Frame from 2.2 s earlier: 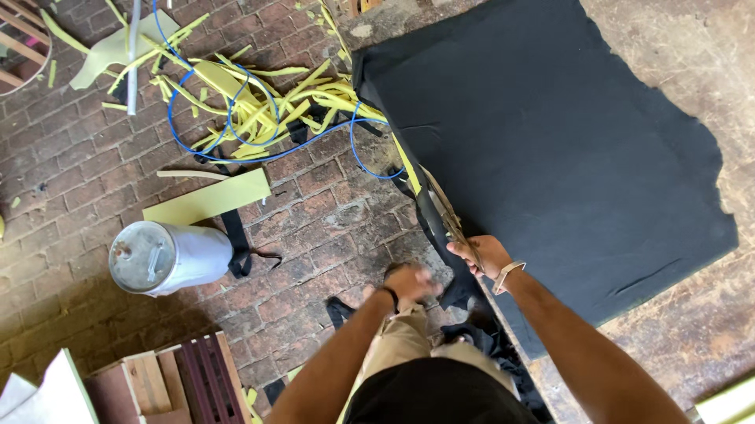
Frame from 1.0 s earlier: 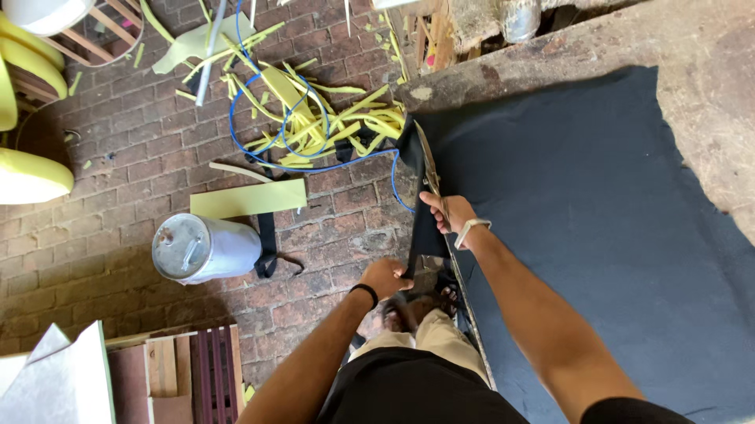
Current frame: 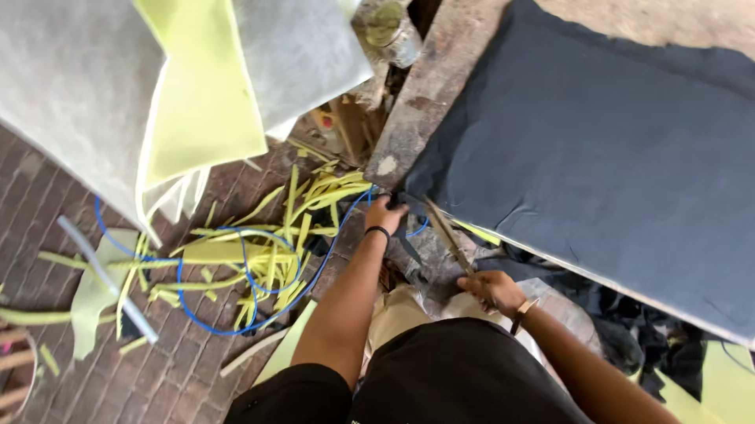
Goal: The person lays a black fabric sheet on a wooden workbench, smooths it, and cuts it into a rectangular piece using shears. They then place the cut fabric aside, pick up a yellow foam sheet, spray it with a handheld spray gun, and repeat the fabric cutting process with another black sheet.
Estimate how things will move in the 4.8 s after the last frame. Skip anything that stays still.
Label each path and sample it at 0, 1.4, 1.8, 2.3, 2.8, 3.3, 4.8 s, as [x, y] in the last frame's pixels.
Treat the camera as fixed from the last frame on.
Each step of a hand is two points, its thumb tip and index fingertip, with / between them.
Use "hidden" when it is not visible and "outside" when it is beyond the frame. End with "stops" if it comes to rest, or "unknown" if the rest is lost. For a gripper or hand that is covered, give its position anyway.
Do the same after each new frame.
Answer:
large metal shears: [454, 247] [473, 332] [481, 337] [469, 313] [475, 229] [493, 116] [497, 107]
wide black fabric offcut: [403, 230] [349, 261] [382, 293] [383, 239] [383, 239] hidden hidden
long black fabric offcut: hidden hidden hidden hidden [479, 187] [468, 126] [345, 232]
left hand: [405, 207]/[384, 197] [289, 283]/[296, 277] [379, 294]/[376, 292] [478, 247]/[470, 255] [458, 219]/[447, 230] [422, 204]/[409, 211] [288, 275]/[273, 270]
right hand: [461, 280]/[469, 295] [463, 370]/[466, 386] [465, 382]/[461, 390] [450, 346]/[444, 356] [457, 254]/[452, 276] [476, 131]/[469, 155] [479, 128]/[478, 150]

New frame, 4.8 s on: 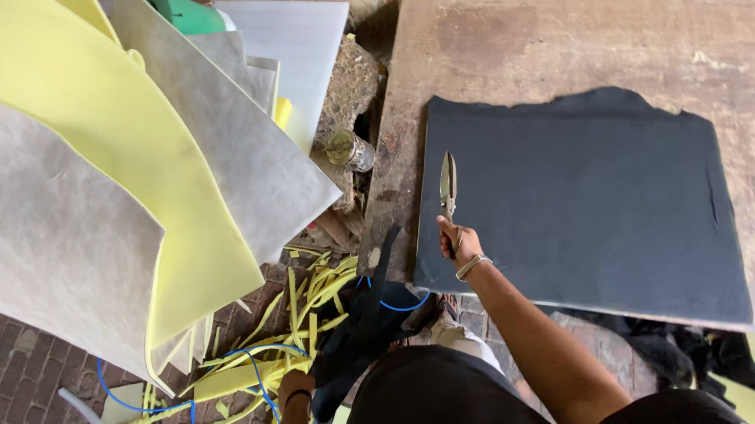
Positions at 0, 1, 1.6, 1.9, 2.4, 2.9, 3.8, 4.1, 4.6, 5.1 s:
large metal shears: [448, 198] outside outside outside outside outside outside outside outside outside
black fabric-covered foam sheet: [578, 203] [602, 189] [598, 169] [616, 143] [576, 203] [601, 235] [594, 204] [606, 221] [575, 238] [561, 217]
left hand: [313, 382]/[299, 380] [583, 270]/[561, 280] [606, 237]/[580, 231] [657, 193]/[641, 172] [586, 85]/[591, 53] [593, 335]/[626, 284] [630, 327]/[630, 274] [684, 357]/[668, 311] [690, 370]/[628, 364] outside/[740, 401]
right hand: [440, 217]/[445, 234] [752, 347]/[744, 368] outside outside outside [728, 380]/[713, 397] outside outside outside outside

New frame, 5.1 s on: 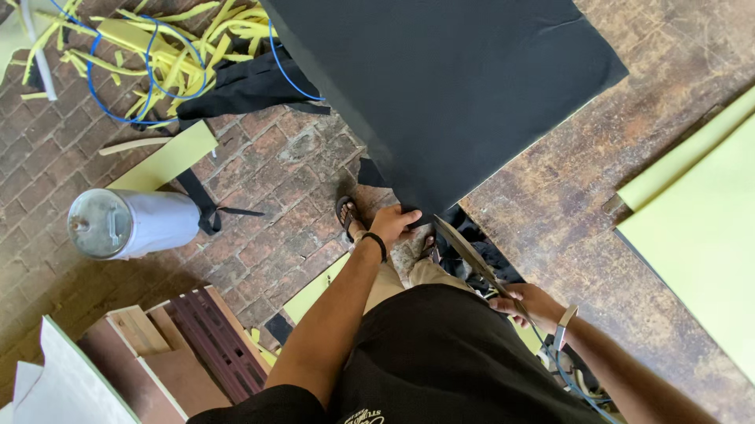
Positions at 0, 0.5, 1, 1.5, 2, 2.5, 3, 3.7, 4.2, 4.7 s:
large metal shears: [478, 265] [451, 230] [400, 171] [321, 81] [302, 64] [296, 73] [275, 53] outside outside outside
black fabric-covered foam sheet: [442, 77] [442, 77] [442, 77] [442, 77] [442, 77] [442, 77] [442, 77] [442, 77] [442, 77] [432, 106]
narrow black fabric strip: hidden [398, 192] [385, 181] [334, 129] [285, 55] [262, 58] [262, 64] [231, 84] [185, 25] hidden
left hand: [418, 211]/[417, 211] [417, 214]/[410, 220] [408, 238]/[394, 239] [367, 248]/[369, 242] [302, 89]/[290, 82] [281, 67]/[255, 60] [277, 74]/[275, 88] [206, 67]/[206, 67] [175, 14]/[170, 15] [234, 25]/[240, 41]
right hand: [493, 301]/[492, 300] [460, 265]/[468, 277] [405, 192]/[423, 206] [326, 104]/[343, 118] [314, 93]/[327, 106] [311, 101]/[326, 114] [286, 82]/[302, 94] [236, 7]/[252, 19] outside outside

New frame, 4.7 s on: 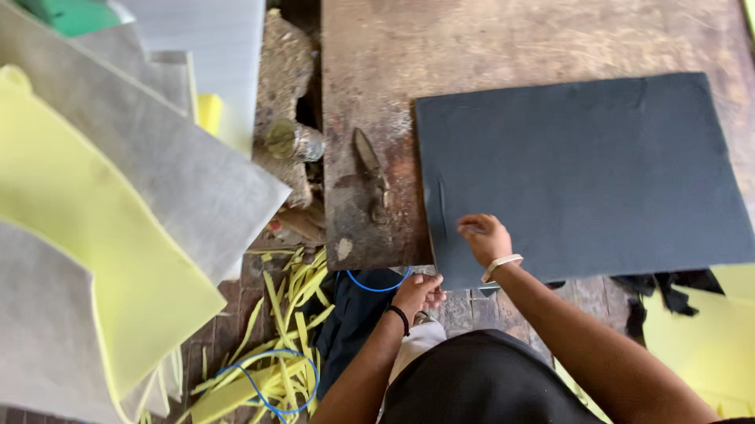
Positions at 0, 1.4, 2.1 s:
black fabric-covered foam sheet: [578, 177] outside outside
left hand: [438, 275]/[440, 281] outside outside
right hand: [462, 229]/[464, 223] outside outside

